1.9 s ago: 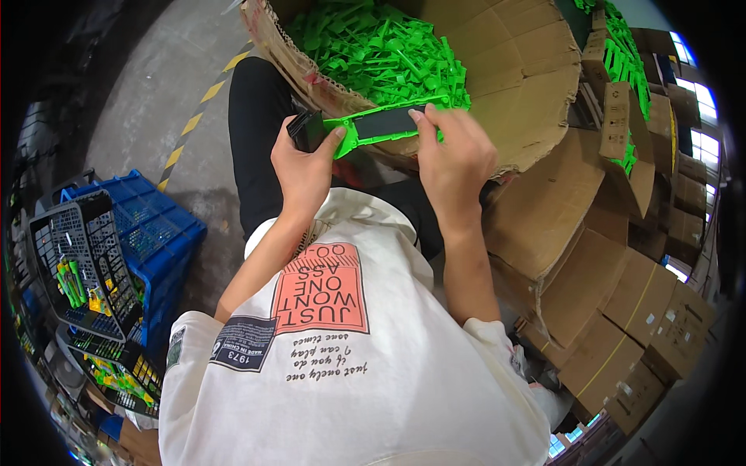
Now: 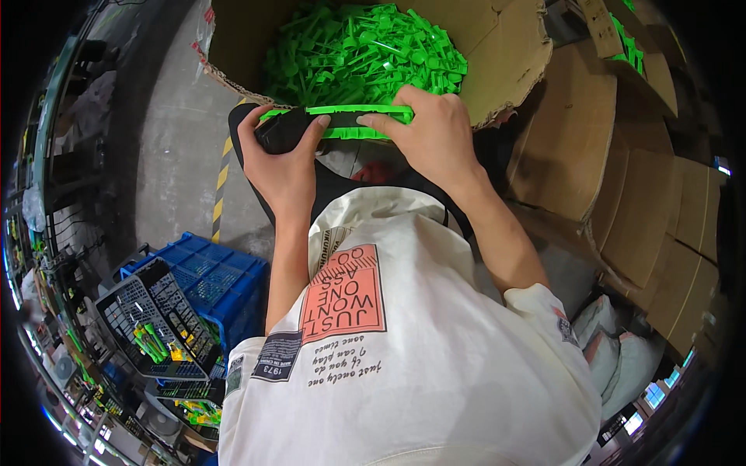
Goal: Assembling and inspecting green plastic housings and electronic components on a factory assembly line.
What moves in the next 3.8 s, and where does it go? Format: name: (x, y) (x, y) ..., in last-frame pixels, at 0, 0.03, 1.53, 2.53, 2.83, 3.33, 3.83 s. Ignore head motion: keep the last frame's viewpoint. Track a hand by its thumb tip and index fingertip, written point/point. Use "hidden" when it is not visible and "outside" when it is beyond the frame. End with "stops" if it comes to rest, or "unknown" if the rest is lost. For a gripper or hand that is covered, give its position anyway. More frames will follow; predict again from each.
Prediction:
green plastic housing: (338, 121) (338, 121) (350, 128) (356, 132) (333, 132) hidden hidden
flat black strip: (345, 120) (345, 120) (356, 124) (359, 132) (552, 43) hidden hidden
stack of black strips: (281, 130) (281, 130) (252, 150) (269, 150) (282, 143) (265, 156) (291, 165)
left hand: (322, 121)/(276, 111) (323, 121)/(277, 111) (306, 130)/(263, 112) (322, 134)/(274, 116) (323, 131)/(295, 107) (282, 134)/(279, 123) (294, 160)/(302, 138)
right hand: (367, 121)/(401, 113) (366, 121)/(401, 113) (425, 94)/(373, 102) (388, 129)/(398, 113) (378, 159)/(374, 121) unknown

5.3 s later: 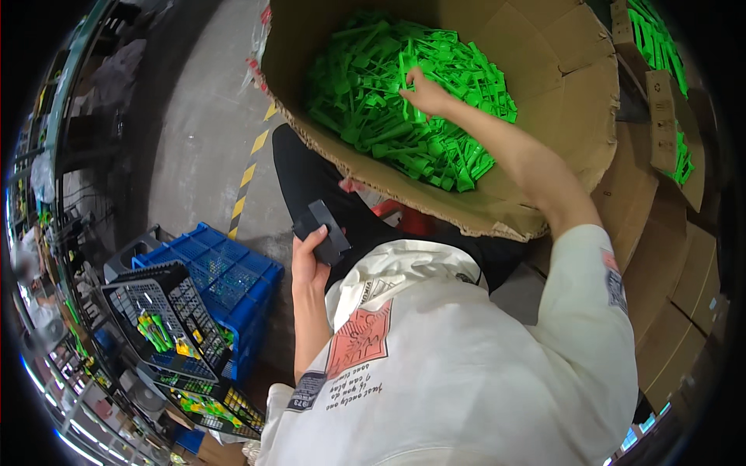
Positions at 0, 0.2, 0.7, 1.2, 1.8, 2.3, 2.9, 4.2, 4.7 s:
stack of black strips: (322, 233) (327, 230) (354, 244) (330, 246) (435, 274) (419, 286) (368, 252) (363, 225) (364, 220)
green plastic housing: (407, 79) (413, 62) (534, 153) (517, 180) (493, 187) (528, 178) (489, 196) (438, 229) (442, 218)
flat black strip: hidden hidden (378, 218) (435, 217) (432, 232) (429, 246) (437, 248) (456, 243) (449, 237)
left hand: (325, 229)/(319, 215) (330, 225)/(326, 204) (366, 222)/(364, 201) (369, 227)/(352, 217) (442, 248)/(446, 250) (430, 251)/(428, 262) (407, 246)/(393, 231) (398, 215)/(378, 210) (398, 212)/(379, 206)
right hand: (403, 94)/(411, 86) (405, 56)/(407, 68) (481, 240)/(508, 160) (459, 236)/(518, 189) (451, 255)/(505, 209) (460, 248)/(523, 197) (468, 249)/(505, 209) (483, 237)/(498, 231) (463, 235)/(483, 232)

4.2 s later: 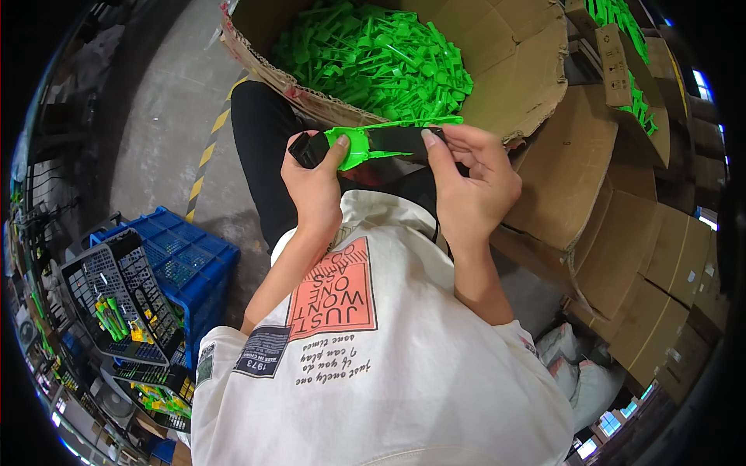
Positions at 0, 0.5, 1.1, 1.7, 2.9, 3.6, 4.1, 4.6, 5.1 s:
stack of black strips: (309, 149) (310, 147) (313, 146) (312, 146) (311, 138) (298, 140) (299, 129) (299, 123) (302, 121)
green plastic housing: (385, 139) (388, 131) (389, 131) (388, 130) (389, 126) (392, 124) (369, 128) (367, 123) (371, 122)
flat black strip: (402, 140) (395, 138) (395, 133) (394, 136) (400, 124) (402, 123) (375, 128) (374, 124) (379, 120)
left hand: (344, 137)/(324, 135) (345, 136)/(326, 134) (346, 135)/(329, 135) (345, 133)/(326, 134) (350, 127)/(327, 127) (340, 133)/(321, 110) (349, 121)/(305, 98) (348, 116)/(303, 96) (355, 116)/(308, 93)
right hand: (431, 133)/(446, 124) (410, 136)/(430, 130) (422, 128)/(435, 124) (405, 133)/(428, 122) (426, 115)/(437, 119) (427, 130)/(449, 124) (399, 132)/(435, 133) (396, 128)/(433, 135) (399, 121)/(403, 102)

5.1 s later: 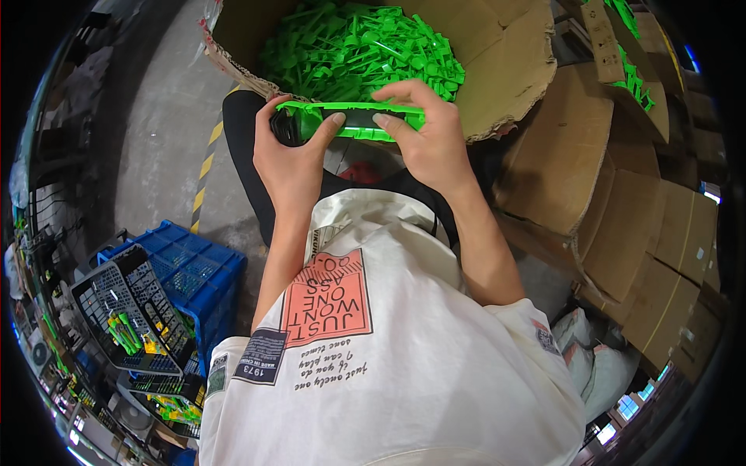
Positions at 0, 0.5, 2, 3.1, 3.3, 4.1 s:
stack of black strips: (287, 127) (268, 135) (262, 173) (247, 167) (264, 167) (245, 167)
green plastic housing: (353, 121) (360, 116) (649, 93) hidden hidden hidden
flat black strip: (361, 119) (369, 114) (646, 95) hidden hidden hidden
left hand: (337, 117)/(290, 99) (313, 123)/(288, 104) (262, 146)/(270, 136) (262, 166)/(261, 159) (266, 155)/(267, 157) (263, 131)/(259, 122)
right hand: (380, 118)/(382, 98) (413, 109)/(393, 101) (674, 89)/(680, 95) (393, 118)/(385, 109) (377, 123)/(375, 120) (344, 134)/(337, 131)

